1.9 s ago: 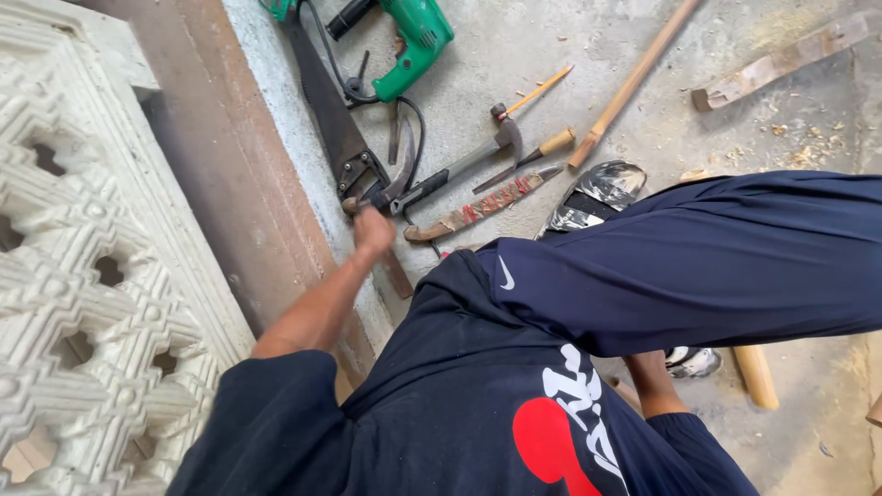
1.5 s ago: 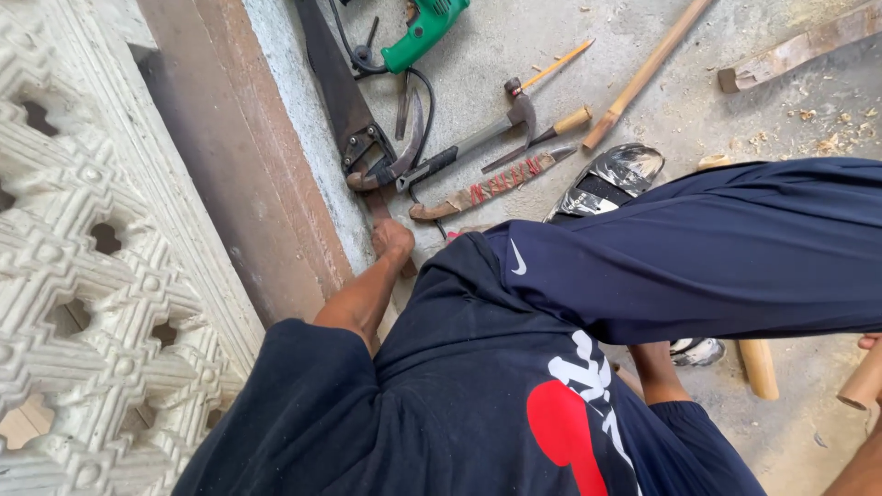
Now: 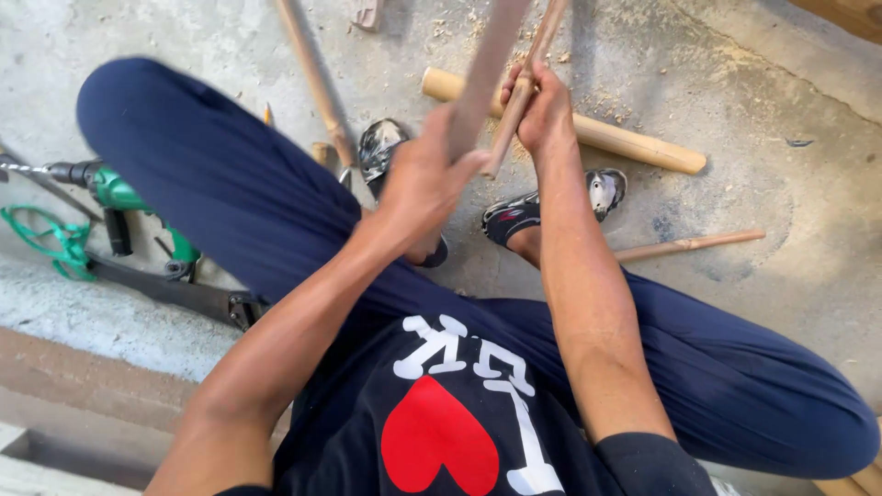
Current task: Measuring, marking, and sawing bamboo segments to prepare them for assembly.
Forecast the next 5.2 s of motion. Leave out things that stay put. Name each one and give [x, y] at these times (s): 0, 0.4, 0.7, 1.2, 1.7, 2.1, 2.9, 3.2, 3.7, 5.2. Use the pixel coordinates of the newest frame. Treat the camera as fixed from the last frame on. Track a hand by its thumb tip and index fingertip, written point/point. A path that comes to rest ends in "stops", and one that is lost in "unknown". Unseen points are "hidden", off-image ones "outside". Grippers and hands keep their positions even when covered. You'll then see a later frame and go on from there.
flat brown strip: [488, 72] [463, 10] outside [187, 355] [66, 300] [101, 258] hidden hidden hidden hidden
short brown bamboo segment: [525, 80] [488, 167] [532, 61] [561, 70] [599, 75] [627, 110] [660, 256] [552, 160] [560, 181] [660, 188]
left hand: [485, 152]/[455, 105] [486, 110]/[456, 31] outside [297, 340]/[273, 336] [219, 274]/[187, 272] [219, 250]/[192, 251] [613, 297]/[629, 265] [535, 222]/[527, 204] [568, 206]/[561, 196] [577, 284]/[577, 245]
right hand: [541, 61]/[521, 66] [522, 75]/[505, 72] [539, 54]/[518, 62] [576, 57]/[547, 67] [622, 33]/[586, 48] [659, 74]/[626, 84] outside [603, 465]/[599, 466] [568, 463]/[572, 471] unknown

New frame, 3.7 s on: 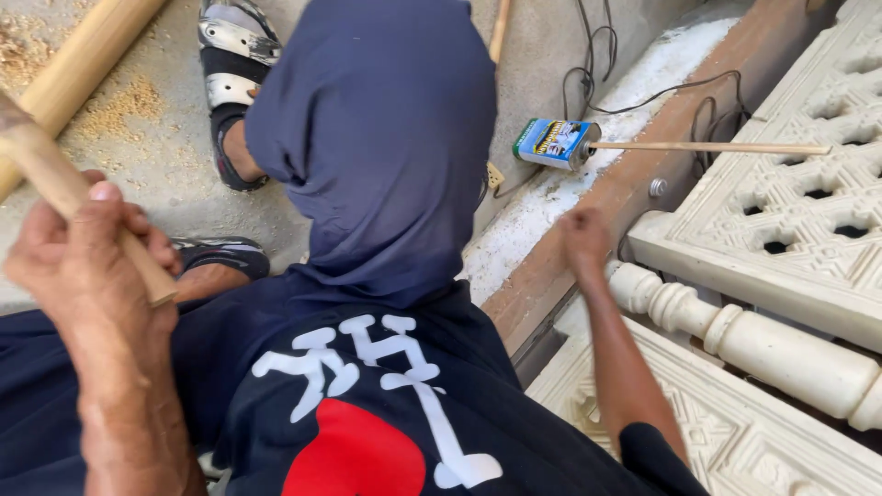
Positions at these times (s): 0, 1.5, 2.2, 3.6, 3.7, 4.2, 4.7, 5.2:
short brown bamboo segment: [62, 186] [106, 47] outside outside outside outside outside outside
long metal ruler: hidden hidden outside [63, 54] [50, 44] outside outside outside
left hand: [114, 185]/[111, 180] [233, 216]/[211, 176] [211, 113]/[216, 130] [173, 171]/[167, 173] [165, 168]/[154, 165] [184, 153]/[113, 110] [200, 141]/[136, 92] [200, 138]/[140, 97]

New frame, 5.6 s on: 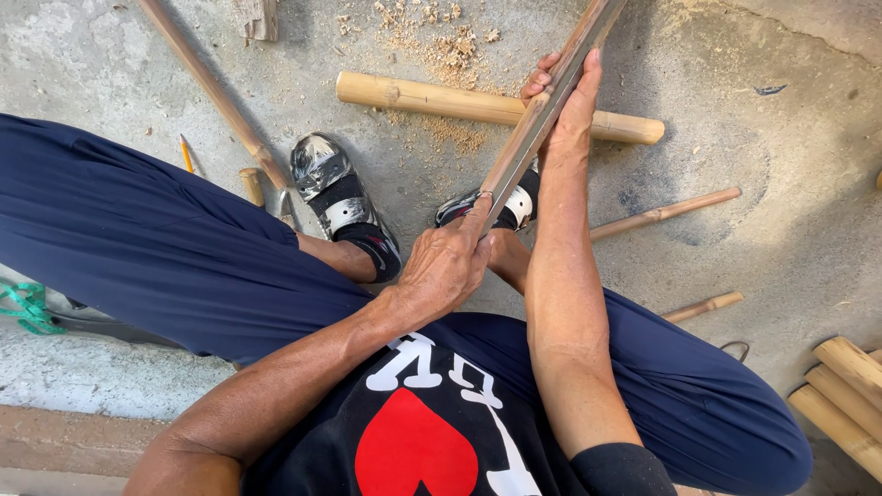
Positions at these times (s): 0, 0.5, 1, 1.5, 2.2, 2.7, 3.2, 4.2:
short brown bamboo segment: [542, 96] [541, 97] [538, 99] [538, 97] [540, 100] [569, 80] [556, 52] [535, 84]
long metal ruler: [542, 127] [540, 134] [530, 150] [530, 146] [530, 152] [561, 127] [551, 107] [522, 150]
yellow pencil: [186, 154] [186, 154] [186, 154] [186, 154] [186, 154] [161, 174] [141, 191] [446, 175]
left hand: [488, 239]/[482, 191] [493, 237]/[480, 195] [494, 226]/[487, 197] [491, 226]/[484, 197] [493, 232]/[485, 199] [281, 189]/[271, 134] [132, 227]/[134, 223] [473, 231]/[453, 207]
right hand: [600, 52]/[564, 57] [598, 53]/[561, 63] [599, 53]/[554, 64] [593, 52]/[560, 56] [594, 53]/[561, 59] [611, 46]/[572, 62] [578, 69]/[544, 88] [586, 35]/[551, 48]

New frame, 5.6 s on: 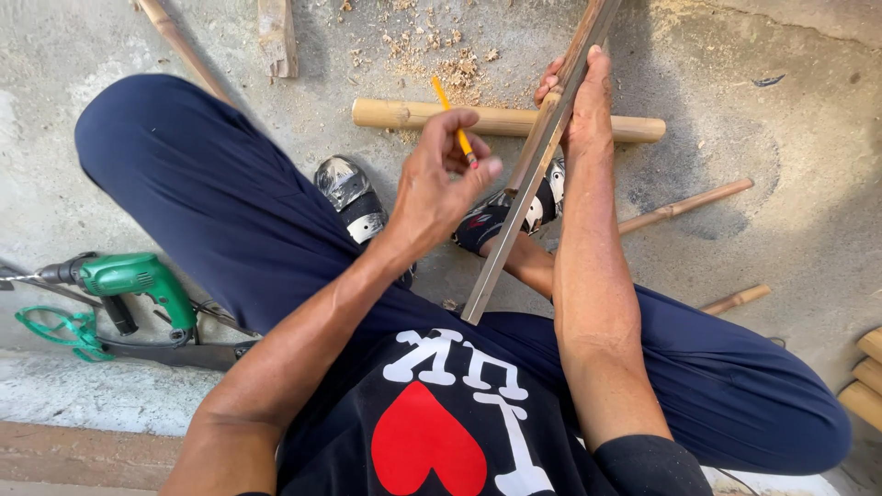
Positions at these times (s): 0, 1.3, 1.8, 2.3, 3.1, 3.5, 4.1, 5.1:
short brown bamboo segment: [554, 94] [534, 102] [535, 103] [538, 117] [547, 102] [544, 114] stops
long metal ruler: [542, 158] [517, 163] [519, 164] [524, 167] [520, 172] stops
yellow pencil: [453, 120] hidden hidden hidden [534, 122] [499, 189] [498, 192] [496, 183]
right hand: [599, 47]/[565, 60] [590, 45]/[583, 29] [591, 48]/[584, 33] [591, 52]/[564, 42] [587, 67]/[581, 48] [592, 65]/[559, 75] [591, 66]/[556, 78] [591, 64]/[560, 72]

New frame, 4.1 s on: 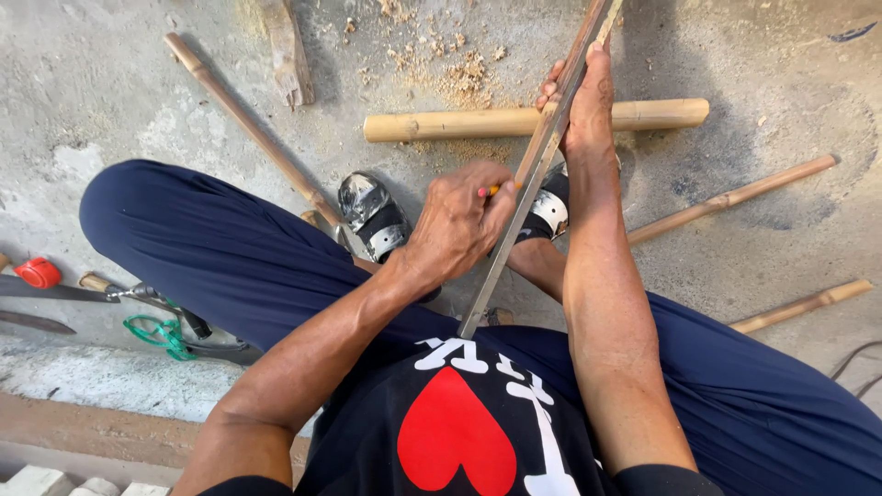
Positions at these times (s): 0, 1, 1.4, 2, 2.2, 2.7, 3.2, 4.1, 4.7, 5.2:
short brown bamboo segment: [554, 102] [554, 101] [561, 84] [537, 119] [546, 113] [556, 62] [583, 56] [590, 57] [561, 44] [556, 49]
long metal ruler: [539, 168] [537, 164] [538, 156] [536, 164] [540, 161] [514, 149] [366, 197] [363, 202] [83, 347] [23, 373]
yellow pencil: [491, 190] [492, 178] [523, 98] [551, 63] [561, 51] [427, 224] [364, 241] [361, 239] [128, 352] [14, 362]
left hand: [510, 187]/[506, 184] [513, 168]/[512, 167] [542, 90]/[537, 90] [600, 19]/[590, 25] [579, 46]/[565, 56] [453, 236]/[453, 217] [396, 254]/[396, 237] [389, 248]/[389, 235] [152, 352]/[155, 324] [55, 345]/[31, 338]
right hand: [601, 41]/[564, 60] [600, 38]/[568, 52] [597, 40]/[566, 50] [591, 45]/[565, 44] [598, 40]/[581, 22] [579, 25]/[557, 38] [576, 40]/[551, 42] [574, 63]/[554, 49] [529, 67]/[521, 68] [508, 78]/[516, 62]

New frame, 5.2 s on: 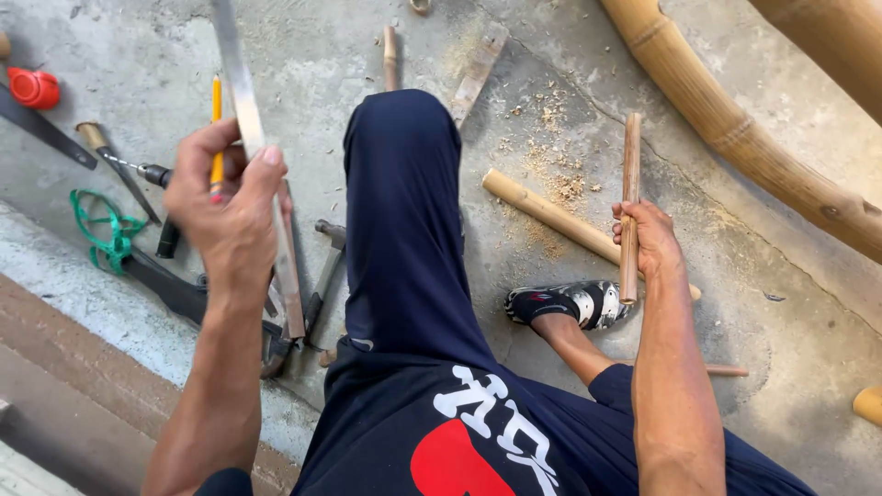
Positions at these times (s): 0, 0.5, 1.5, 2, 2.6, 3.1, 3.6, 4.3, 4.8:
short brown bamboo segment: [630, 208] [625, 157] [613, 115] [623, 104] stops
long metal ruler: [258, 152] [278, 59] [301, 108] [350, 144] [350, 144] [350, 144] [350, 144] [322, 126] [327, 127]
yellow pencil: [216, 135] [268, 127] [284, 155] [380, 148] [390, 145] [426, 104] [477, 118] [299, 141] [306, 141]
long thin bamboo stick: [390, 58] [390, 58] [390, 58] [464, 71] [517, 93] [564, 24] [559, 62] [534, 46] [522, 41]
left hand: [273, 149]/[250, 127] [306, 140]/[292, 133] [319, 170]/[312, 158] [413, 169]/[397, 155] [465, 186]/[455, 173] [457, 148]/[444, 136] [491, 148]/[488, 135] [339, 154]/[324, 151] [341, 162]/[333, 158]
right hand: [623, 205]/[624, 198] [622, 177]/[635, 158] [604, 162]/[618, 139] [572, 203]/[584, 178] [621, 252]/[635, 231] [581, 193]/[583, 184] [527, 118]/[510, 129] [566, 84]/[541, 102] [552, 92]/[532, 96]

